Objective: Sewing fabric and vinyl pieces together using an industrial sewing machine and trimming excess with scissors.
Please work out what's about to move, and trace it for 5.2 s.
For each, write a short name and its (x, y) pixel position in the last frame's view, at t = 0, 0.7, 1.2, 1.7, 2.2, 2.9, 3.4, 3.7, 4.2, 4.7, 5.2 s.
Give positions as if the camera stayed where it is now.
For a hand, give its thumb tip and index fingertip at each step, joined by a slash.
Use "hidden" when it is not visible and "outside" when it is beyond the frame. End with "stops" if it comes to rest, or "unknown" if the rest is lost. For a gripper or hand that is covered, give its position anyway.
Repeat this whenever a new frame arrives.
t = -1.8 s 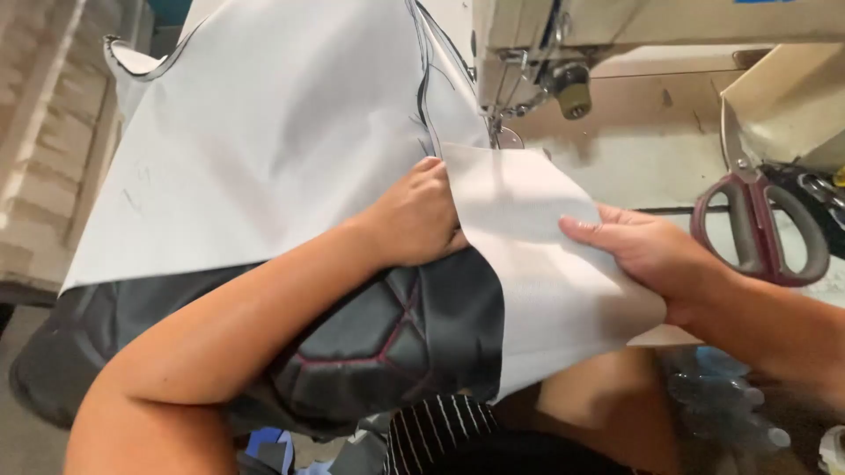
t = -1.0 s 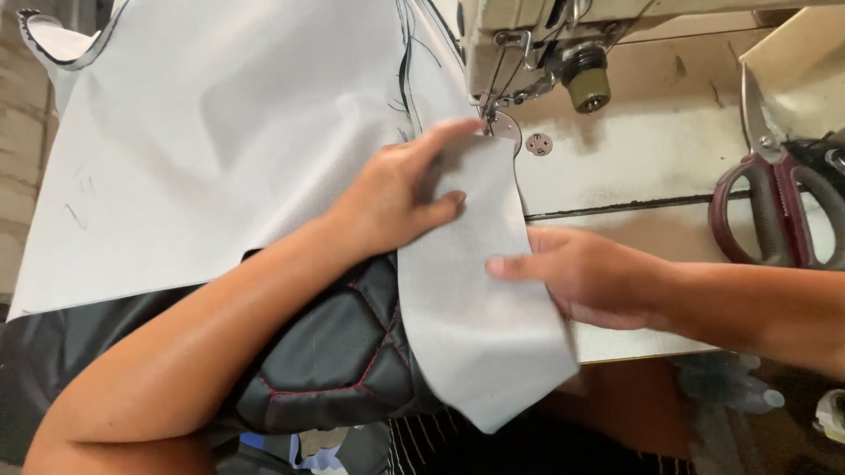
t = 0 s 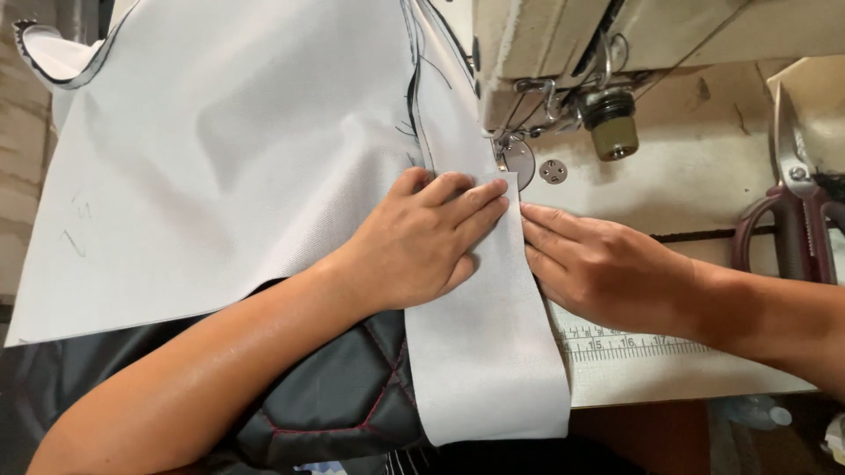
black quilted vinyl seat cover with white backing: (257, 270) (254, 276) (247, 274) (254, 229) (246, 222) (247, 219) (246, 174) (246, 140) (228, 201) (243, 217) (228, 163)
white-backed black vinyl strip: (481, 306) (476, 297) (477, 291) (467, 277) (454, 277) (470, 283) (452, 256) (443, 225) (460, 262) (468, 255) (446, 209)
left hand: (471, 247)/(503, 201) (470, 226)/(487, 180) (470, 221)/(481, 182) (472, 171)/(467, 173) (477, 174)/(470, 172) (471, 235)/(486, 215) (479, 177)/(459, 188) (474, 148)/(449, 162) (459, 198)/(453, 198) (490, 253)/(494, 227) (471, 185)/(462, 194)
right hand: (535, 255)/(528, 248) (537, 235)/(506, 223) (520, 245)/(500, 220) (556, 236)/(492, 224) (523, 303)/(496, 283) (561, 307)/(509, 292) (560, 281)/(508, 270) (542, 254)/(498, 240) (555, 298)/(513, 277) (551, 288)/(525, 277) (540, 283)/(502, 262)

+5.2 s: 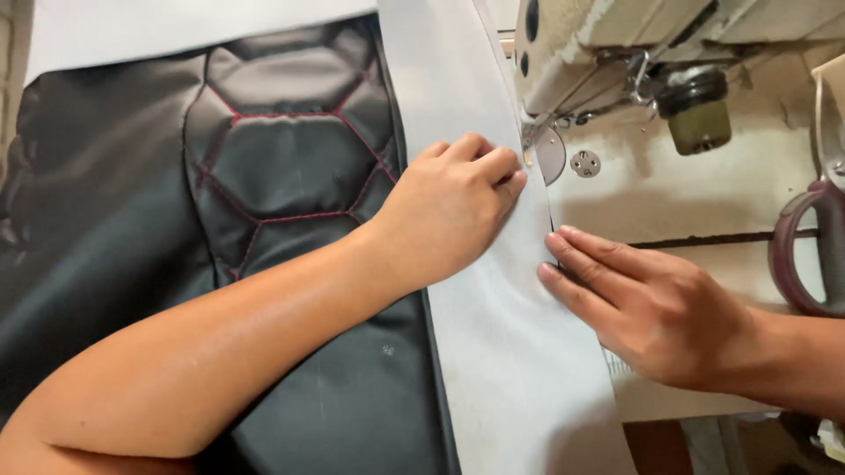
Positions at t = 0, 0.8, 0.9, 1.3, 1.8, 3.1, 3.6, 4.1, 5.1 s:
black quilted vinyl seat cover with white backing: (231, 152) (237, 180) (250, 211) (247, 219) (229, 145) (197, 87) (154, 93) (170, 191) (110, 302)
white-backed black vinyl strip: (482, 211) (492, 231) (496, 214) (499, 209) (469, 150) (448, 76) (377, 59) (390, 183) (320, 274)
large maroon-handled scissors: (825, 211) (825, 211) (825, 211) (825, 211) (825, 211) (825, 211) (825, 211) (825, 211) (694, 456)
left hand: (509, 184)/(498, 193) (533, 199)/(506, 198) (501, 261)/(506, 256) (555, 329)/(560, 276) (528, 267)/(542, 216) (498, 209)/(513, 165) (432, 188)/(442, 163) (402, 432)/(395, 405) (385, 428)/(391, 384)
right hand: (597, 300)/(548, 273) (600, 336)/(559, 316) (586, 350)/(561, 329) (631, 388)/(576, 371) (602, 339)/(559, 318) (608, 264)/(601, 236) unknown

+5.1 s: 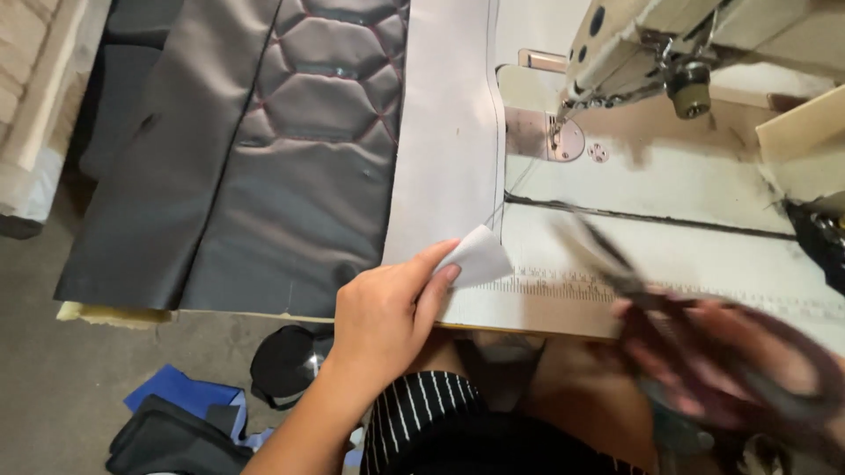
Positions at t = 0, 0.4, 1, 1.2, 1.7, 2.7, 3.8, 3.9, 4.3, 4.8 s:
black quilted vinyl seat cover with white backing: (277, 119) (293, 112) (229, 254) (226, 264) (273, 287) (292, 265) (321, 184) (311, 180) (310, 183) (319, 170)
white-backed black vinyl strip: (449, 119) (458, 131) (412, 287) (418, 294) (532, 280) (523, 309) (577, 293) (586, 240) (575, 256) (598, 255)
large maroon-handled scissors: (667, 317) (627, 261) (670, 236) stops
left hand: (445, 273)/(453, 244) (417, 323)/(434, 302) outside outside (431, 348)/(439, 308) (463, 283)/(472, 236) (521, 128)/(509, 90) (533, 161)/(512, 100) (518, 192)/(523, 162) (523, 193)/(521, 163)
right hand: (702, 311)/(622, 308) (624, 250)/(579, 270) (436, 278)/(351, 271) (393, 258)/(375, 271) (548, 366)/(536, 349) (552, 295)/(538, 282) (528, 270)/(517, 261) (583, 260)/(645, 270) (560, 382)/(541, 372) (609, 305)/(684, 321)

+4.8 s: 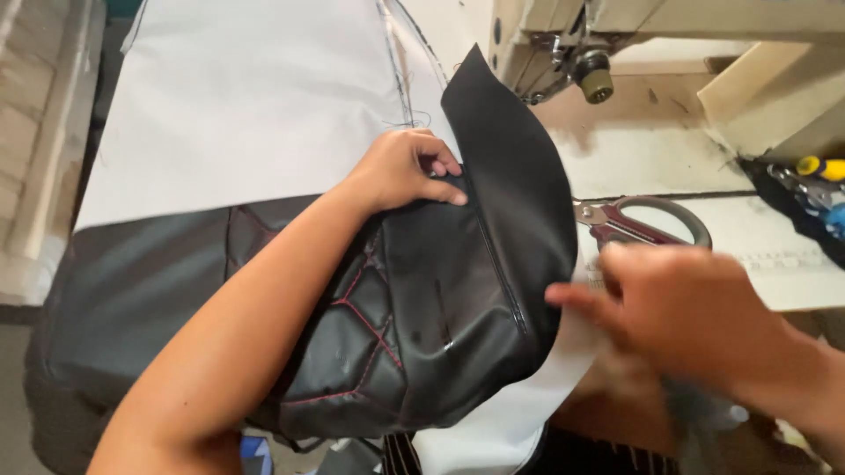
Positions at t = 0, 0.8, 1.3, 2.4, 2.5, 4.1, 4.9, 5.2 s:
black quilted vinyl seat cover with white backing: (264, 218) (222, 243) (234, 236) (250, 254) (249, 253) (290, 270) (214, 216) (215, 219)
white-backed black vinyl strip: (541, 251) (527, 280) (534, 274) (506, 265) (493, 269) (458, 306) (462, 267) (455, 280)
left hand: (465, 203)/(459, 175) (464, 163)/(465, 177) (466, 283)/(463, 245) (500, 362)/(487, 345) (516, 394)/(501, 359) (400, 135)/(384, 95) (398, 126)/(389, 85) (410, 129)/(408, 94)
right hand: (557, 297)/(637, 301) (523, 236)/(514, 293) (565, 321)/(612, 318) (551, 412)/(555, 407) (559, 404)/(560, 403) (591, 367)/(575, 363) (502, 207)/(474, 179) (466, 170)/(437, 164)

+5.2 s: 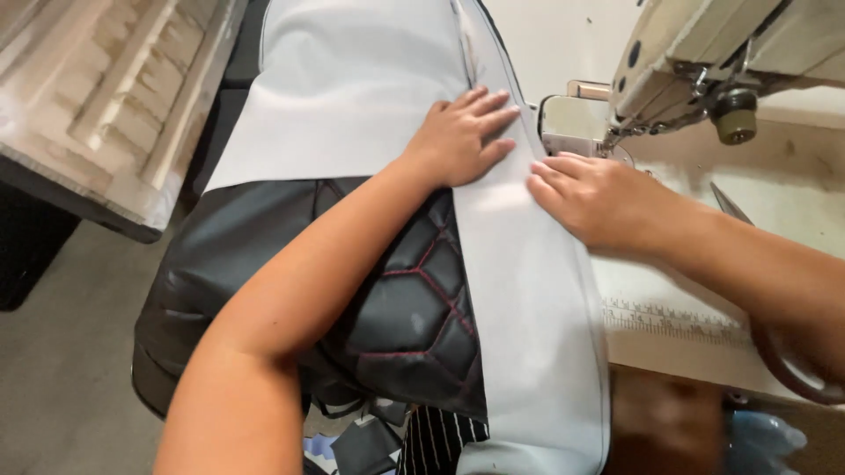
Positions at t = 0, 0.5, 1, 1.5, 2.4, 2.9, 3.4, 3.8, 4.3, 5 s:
black quilted vinyl seat cover with white backing: (323, 191) (367, 203) (407, 162) (410, 168) (389, 179) (396, 178) (400, 184) (412, 179) (419, 149) (422, 118)
white-backed black vinyl strip: (528, 297) (597, 311) (579, 271) (573, 275) (564, 278) (562, 276) (569, 275) (582, 283) (579, 249) (569, 221)
left hand: (515, 140)/(520, 105) (590, 179)/(602, 159) (595, 186)/(604, 157) (595, 209)/(607, 193) (591, 193)/(583, 198) (582, 187)/(581, 193) (578, 230)/(607, 219) (603, 242)/(618, 226) (606, 186)/(603, 183) (600, 161)/(580, 167)
right hand: (565, 191)/(538, 180) (638, 253)/(623, 238) (652, 262)/(616, 240) (661, 192)/(660, 154) (760, 280)/(764, 284) unknown

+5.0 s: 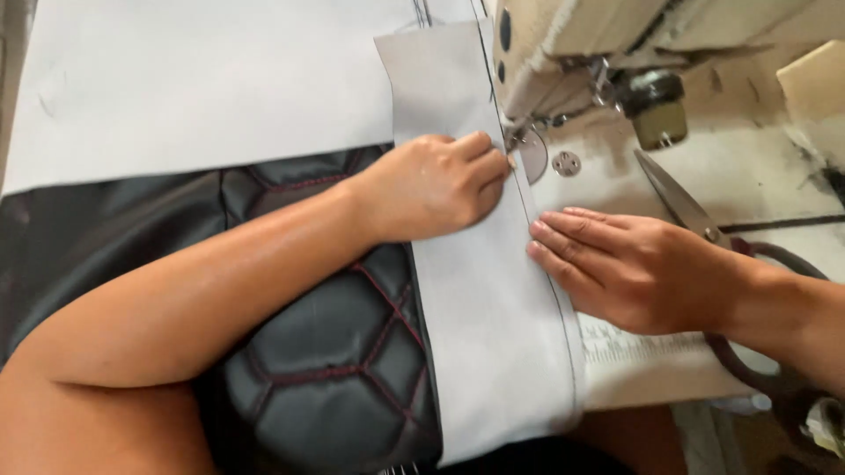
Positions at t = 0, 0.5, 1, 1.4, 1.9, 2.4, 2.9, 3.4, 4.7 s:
black quilted vinyl seat cover with white backing: (238, 185) (266, 228) (258, 204) (258, 185) (245, 180) (270, 267) (236, 247) (230, 189) (252, 271)
white-backed black vinyl strip: (475, 264) (490, 265) (490, 263) (490, 251) (483, 241) (498, 230) (486, 237) (473, 200) (488, 200)
left hand: (496, 173)/(476, 183) (517, 273)/(526, 234) (521, 207)/(513, 202) (513, 166)/(485, 184) (498, 150)/(483, 162) (547, 311)/(536, 274) (525, 233)/(531, 211) (525, 183)/(497, 181) (575, 344)/(558, 281)
right hand: (554, 273)/(538, 249) (584, 327)/(544, 298) (588, 310)/(554, 279) (575, 269)/(540, 245) (576, 275)/(547, 247) (593, 335)/(568, 325) (587, 323)/(562, 303) (579, 283)/(544, 254) (584, 334)/(571, 307)

